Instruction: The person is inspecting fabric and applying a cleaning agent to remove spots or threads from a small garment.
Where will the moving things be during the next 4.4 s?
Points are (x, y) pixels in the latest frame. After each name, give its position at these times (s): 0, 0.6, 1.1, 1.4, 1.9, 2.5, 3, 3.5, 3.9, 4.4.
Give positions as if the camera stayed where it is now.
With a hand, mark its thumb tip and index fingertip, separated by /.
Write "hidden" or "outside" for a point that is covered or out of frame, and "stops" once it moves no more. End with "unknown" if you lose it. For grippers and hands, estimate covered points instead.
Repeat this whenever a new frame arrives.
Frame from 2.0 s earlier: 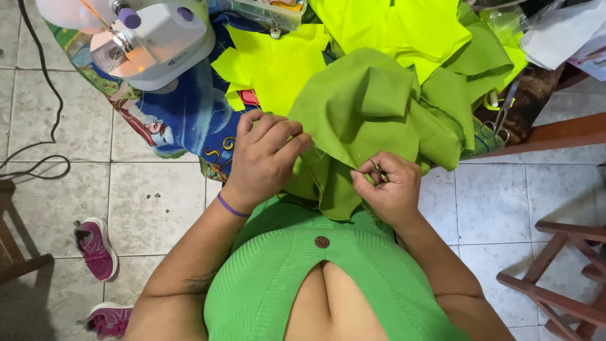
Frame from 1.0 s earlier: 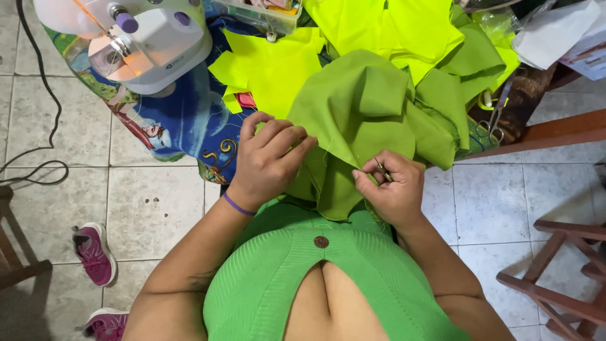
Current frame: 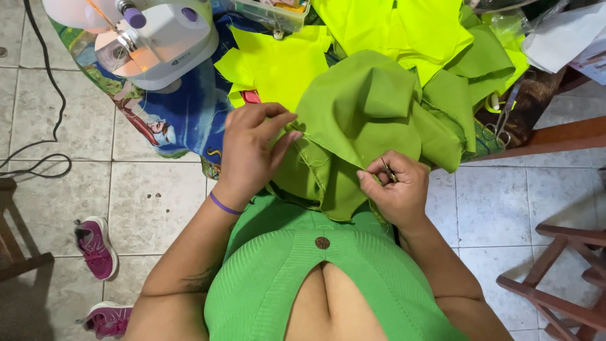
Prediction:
olive green fabric: (365, 128) (365, 129) (363, 129) (367, 129) (365, 130) (368, 128) (351, 125) (362, 123) (346, 142) (296, 139)
small yellow-green thread snips: (389, 172) (390, 172) (389, 172) (390, 173) (388, 172) (383, 175) (407, 176) (372, 203) (386, 147) (445, 109)
left hand: (296, 131)/(293, 119) (279, 120)/(276, 123) (252, 113)/(253, 105) (311, 136)/(310, 136) (243, 118)/(252, 112) (322, 138)/(324, 141) (234, 88)/(234, 85) (324, 177)/(355, 130) (277, 212)/(272, 191) unknown
right hand: (358, 172)/(370, 174) (361, 173)/(373, 176) (359, 175)/(371, 176) (360, 174)/(371, 176) (360, 174)/(371, 175) (360, 170)/(368, 173) (391, 161)/(392, 164) (348, 195)/(352, 197) (376, 148)/(387, 127) (416, 102)/(427, 101)

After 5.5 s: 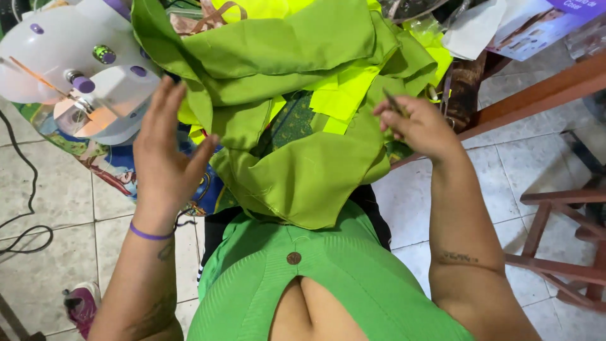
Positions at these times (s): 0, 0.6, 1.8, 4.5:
olive green fabric: (294, 133) (292, 158) (278, 157) (283, 37)
small yellow-green thread snips: (395, 108) (377, 183) hidden hidden
left hand: (213, 135)/(186, 93) (231, 160)/(246, 142) outside (288, 94)/(269, 40)
right hand: (384, 114)/(376, 115) (369, 176)/(358, 169) outside/(588, 116) outside

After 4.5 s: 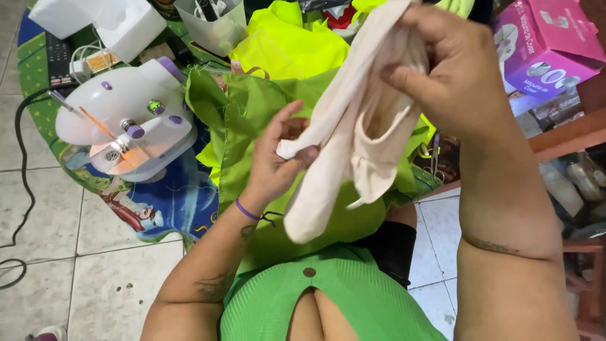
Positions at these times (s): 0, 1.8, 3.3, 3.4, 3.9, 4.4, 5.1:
small yellow-green thread snips: hidden hidden (351, 176) (351, 176) (377, 141) (400, 130) (400, 130)
cream ruffled baby top: (358, 123) (342, 193) (299, 193) (301, 191) (300, 192) (299, 194) (317, 207)
left hand: (315, 153)/(300, 109) (260, 273)/(263, 283) (248, 250)/(245, 256) (248, 244)/(244, 250) (248, 238)/(241, 247) (264, 165)/(242, 151) (249, 159)/(282, 175)
right hand: (387, 67)/(389, 38) (335, 72)/(325, 45) (358, 126)/(362, 125) (345, 160)/(350, 159) (380, 151)/(386, 149) (338, 147)/(342, 149) (404, 147)/(393, 143)

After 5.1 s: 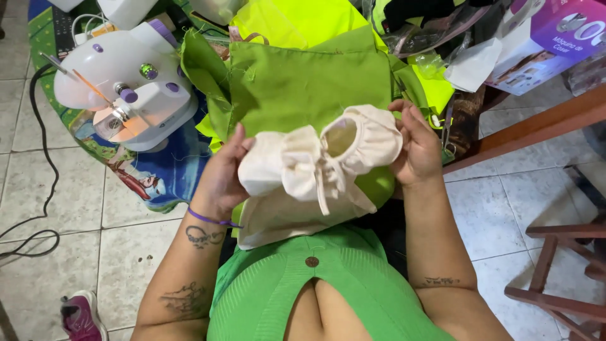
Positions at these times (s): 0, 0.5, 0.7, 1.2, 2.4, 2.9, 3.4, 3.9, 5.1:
cream ruffled baby top: (312, 175) (337, 206) (358, 212) (360, 208) (333, 201) (306, 161) stops
left hand: (242, 125)/(276, 142) (232, 210)/(233, 182) (236, 211)/(239, 183) (246, 230)/(223, 177) (259, 134)/(243, 133) (263, 70)/(259, 68) (255, 85)/(251, 65) (259, 146)/(263, 131) (246, 148)/(232, 133)
right hand: (407, 112)/(395, 109) (519, 221)/(525, 153) (538, 181)/(555, 158) (473, 200)/(535, 157) (486, 138)/(511, 126) (364, 83)/(364, 76) (363, 90)/(367, 83) (360, 152)/(361, 135) (367, 151)/(383, 137)

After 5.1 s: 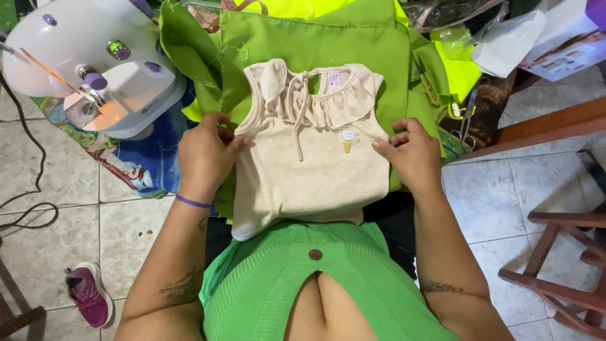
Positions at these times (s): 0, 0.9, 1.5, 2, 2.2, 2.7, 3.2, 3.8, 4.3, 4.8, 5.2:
cream ruffled baby top: (312, 152) (313, 155) (312, 154) (313, 148) (312, 149) (312, 152) (312, 157) (312, 157) (312, 157) (302, 156) (316, 173)
left hand: (242, 140)/(226, 122) (243, 211)/(237, 212) (248, 220)/(246, 215) (239, 219)/(234, 214) (239, 218)/(212, 209) (240, 225)/(230, 227) (283, 155)/(280, 129) (335, 153)/(317, 95) (259, 160)/(227, 126) (242, 232)/(235, 223) (228, 233)/(231, 225)
right hand: (377, 145)/(396, 130) (376, 204)/(380, 199) (371, 217)/(373, 208) (368, 209)/(376, 199) (366, 208)/(372, 200) (370, 216)/(379, 211) (393, 126)/(397, 120) (349, 114)/(367, 87) (343, 92)/(352, 72) (256, 93)/(259, 67) (343, 64)/(339, 59)

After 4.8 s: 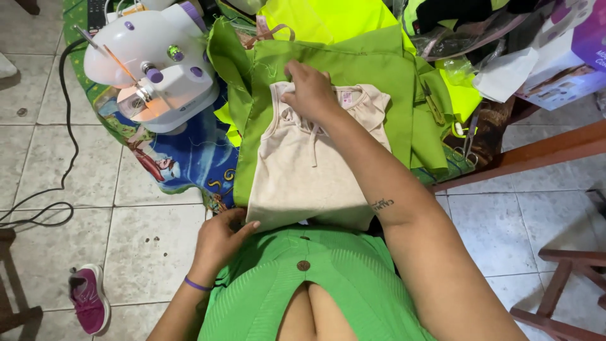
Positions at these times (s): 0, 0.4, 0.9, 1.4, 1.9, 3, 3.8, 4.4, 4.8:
olive green fabric: (331, 68) (331, 68) (331, 68) (331, 68) (331, 68) (331, 68) (332, 74) (523, 197) (271, 146)
cream ruffled baby top: (317, 159) (330, 169) (328, 189) (312, 156) (315, 155) (305, 162) (308, 157) (433, 125) (395, 150)
left hand: (257, 223)/(251, 217) (246, 218)/(249, 213) (196, 130)/(190, 132) (243, 72)/(241, 72) (255, 71)/(257, 71) (397, 120)/(416, 49) (396, 98)/(391, 89) unknown
right hand: (281, 98)/(286, 76) (361, 69)/(359, 65) (509, 101)/(525, 103) (407, 103)/(410, 99) (401, 104)/(407, 103) (400, 196)/(400, 197) (390, 193)/(387, 199) outside outside

